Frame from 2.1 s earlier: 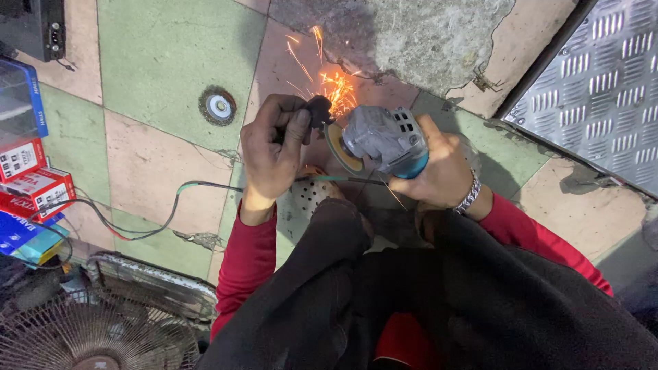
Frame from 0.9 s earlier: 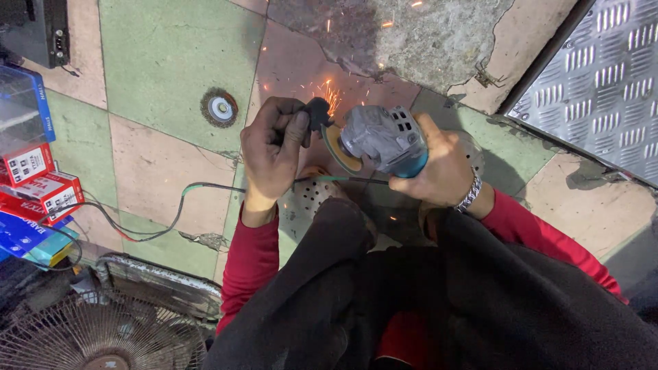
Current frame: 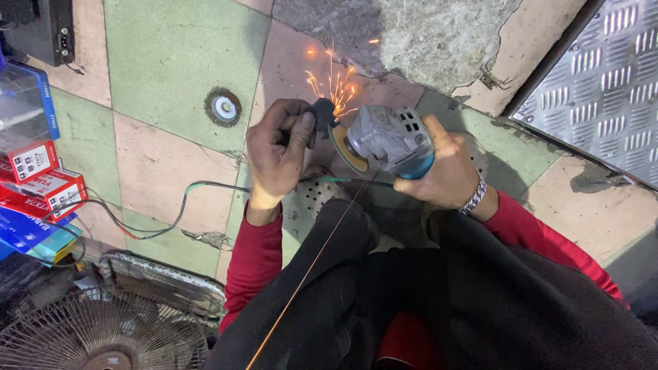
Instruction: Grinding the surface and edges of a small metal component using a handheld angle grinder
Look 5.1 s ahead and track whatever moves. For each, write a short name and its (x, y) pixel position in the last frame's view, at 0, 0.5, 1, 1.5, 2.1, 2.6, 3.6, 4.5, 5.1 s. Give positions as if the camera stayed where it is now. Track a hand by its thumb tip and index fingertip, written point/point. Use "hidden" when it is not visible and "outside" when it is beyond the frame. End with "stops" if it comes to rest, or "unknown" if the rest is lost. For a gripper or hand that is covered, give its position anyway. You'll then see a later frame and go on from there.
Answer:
small dark metal brake pad: (320, 114) (320, 116) (318, 108) (309, 106) (313, 110) (312, 112) (315, 114) stops
left hand: (308, 114)/(315, 115) (310, 114)/(316, 117) (305, 114)/(311, 109) (297, 108)/(299, 102) (302, 111)/(304, 105) (303, 114)/(304, 107) stops

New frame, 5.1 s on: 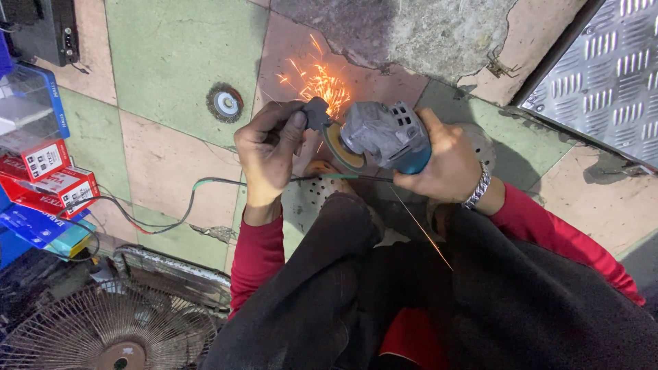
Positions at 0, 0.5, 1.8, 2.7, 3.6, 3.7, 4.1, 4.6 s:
small dark metal brake pad: (313, 113) (305, 107) (296, 112) (309, 108) (313, 113) stops
left hand: (299, 113)/(302, 107) (289, 114)/(292, 101) (300, 118)/(288, 93) (305, 111)/(302, 101) (310, 115)/(309, 105) stops
right hand: (396, 169)/(406, 122) (397, 170)/(412, 125) (394, 175)/(407, 127) (394, 180)/(408, 134) (394, 178)/(411, 136) (393, 177)/(410, 134) (393, 176)/(410, 128) (396, 178)/(410, 134)

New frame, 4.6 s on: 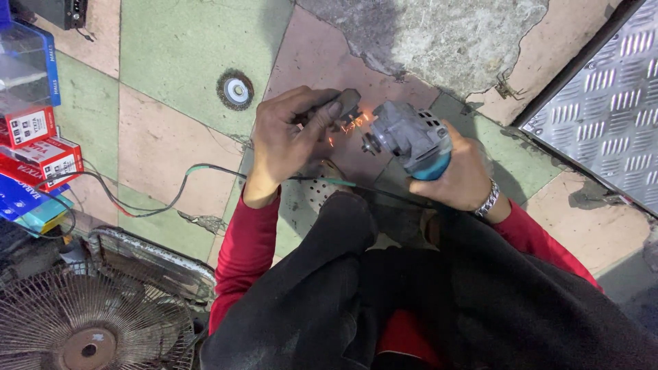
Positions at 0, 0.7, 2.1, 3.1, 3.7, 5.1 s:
small dark metal brake pad: (344, 104) (327, 105) (350, 97) (353, 95) (354, 94) (341, 97)
left hand: (340, 107)/(340, 96) (328, 126)/(326, 90) (340, 107)/(341, 86) (338, 104)/(342, 86) (340, 102)/(344, 85) (323, 103)/(324, 93)

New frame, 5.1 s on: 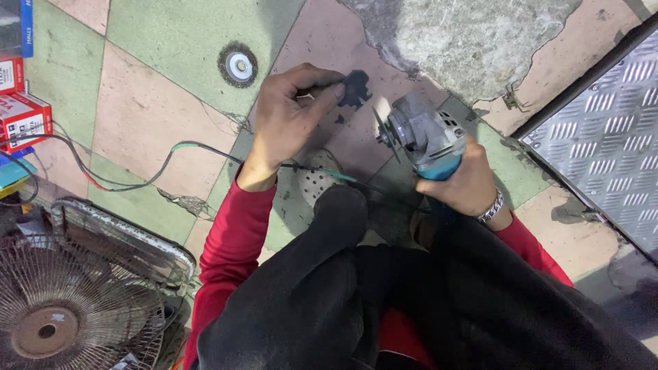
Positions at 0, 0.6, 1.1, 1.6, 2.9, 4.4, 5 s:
blue and silver angle grinder: (434, 149) (431, 150) (430, 149) (431, 150) (435, 99) (428, 107) (428, 107)
small dark metal brake pad: (354, 88) (363, 96) (364, 98) (363, 96) (333, 64) (325, 73) (354, 118)
left hand: (340, 92)/(342, 81) (353, 96)/(354, 90) (353, 100)/(355, 90) (352, 98)/(356, 89) (403, 187)/(425, 164) (340, 80)/(330, 69) (359, 125)/(356, 112)
right hand: (419, 184)/(438, 145) (408, 188)/(422, 132) (415, 186)/(426, 134) (413, 186)/(426, 131) (430, 103)/(409, 95) (451, 185)/(461, 162) (426, 198)/(422, 168)

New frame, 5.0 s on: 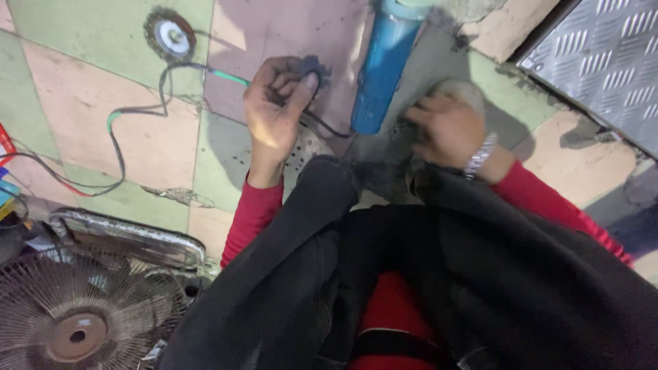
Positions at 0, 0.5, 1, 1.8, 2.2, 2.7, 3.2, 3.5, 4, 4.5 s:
small dark metal brake pad: (311, 73) (321, 83) (334, 111) (349, 116) (347, 115) (349, 115) (354, 107) (357, 98) (356, 105) (355, 107)
thin metal spring clip: hidden hidden (385, 113) (369, 119) (363, 116) (361, 115) (370, 104) (375, 96) (376, 109) (377, 109)
left hand: (311, 82)/(303, 66) (317, 93)/(312, 77) (330, 118)/(322, 102) (339, 116)/(324, 92) (342, 112)/(327, 91) (343, 109)/(333, 87) (340, 99)/(345, 85) (344, 102)/(348, 80) (344, 107)/(340, 90) (334, 101)/(338, 88)
right hand: (419, 147)/(407, 113) (394, 156)/(397, 139) (394, 119)/(389, 96) (382, 124)/(379, 88) (372, 121)/(371, 92) (365, 126)/(364, 100) (382, 122)/(370, 92) (382, 97)/(377, 88) (386, 96)/(383, 97) (388, 92)/(383, 95)

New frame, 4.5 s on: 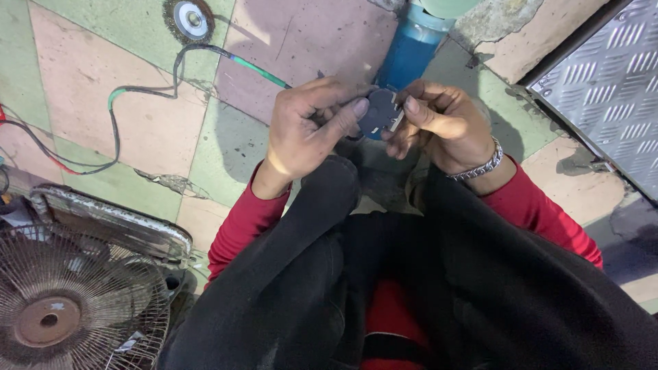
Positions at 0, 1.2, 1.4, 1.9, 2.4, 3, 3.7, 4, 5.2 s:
small dark metal brake pad: (376, 111) (378, 109) (378, 109) (381, 110) (383, 110) (382, 117) (389, 115) (391, 117) (339, 52)
thin metal spring clip: (397, 116) (394, 111) (399, 111) (403, 114) (404, 115) (403, 120) (406, 131) (406, 133) (474, 64)
left hand: (363, 103)/(368, 91) (370, 116)/(382, 90) (363, 118)/(384, 93) (370, 126)/(376, 98) (372, 126)/(376, 98) (365, 134)/(379, 106) (376, 129)/(378, 98) (374, 132)/(375, 101) (327, 64)/(328, 39)
right hand: (411, 100)/(404, 102) (395, 118)/(410, 103) (398, 125)/(426, 103) (405, 130)/(430, 112) (403, 129)/(431, 113) (406, 133)/(434, 110) (423, 126)/(403, 112) (422, 128)/(404, 121) (486, 75)/(480, 59)

